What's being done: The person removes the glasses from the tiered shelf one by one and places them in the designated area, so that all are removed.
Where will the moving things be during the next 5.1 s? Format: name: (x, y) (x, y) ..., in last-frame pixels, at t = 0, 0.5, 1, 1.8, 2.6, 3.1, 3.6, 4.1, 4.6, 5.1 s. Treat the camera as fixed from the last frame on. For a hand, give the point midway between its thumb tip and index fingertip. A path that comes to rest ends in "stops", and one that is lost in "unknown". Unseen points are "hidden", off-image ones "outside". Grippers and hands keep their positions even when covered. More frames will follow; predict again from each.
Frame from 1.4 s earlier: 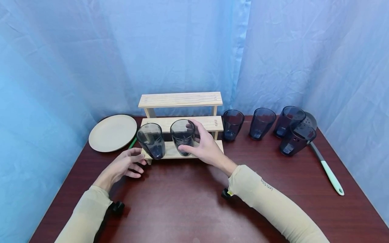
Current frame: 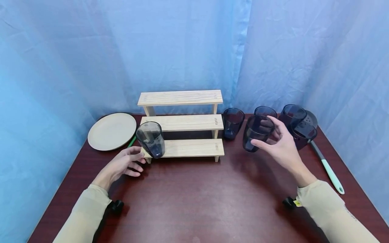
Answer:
dark translucent glass: (257, 134) (269, 142) stops
right hand: (263, 128) (273, 135) (274, 137) (274, 136) (244, 134) (197, 135) (167, 136) (155, 133) (155, 134) (160, 135)

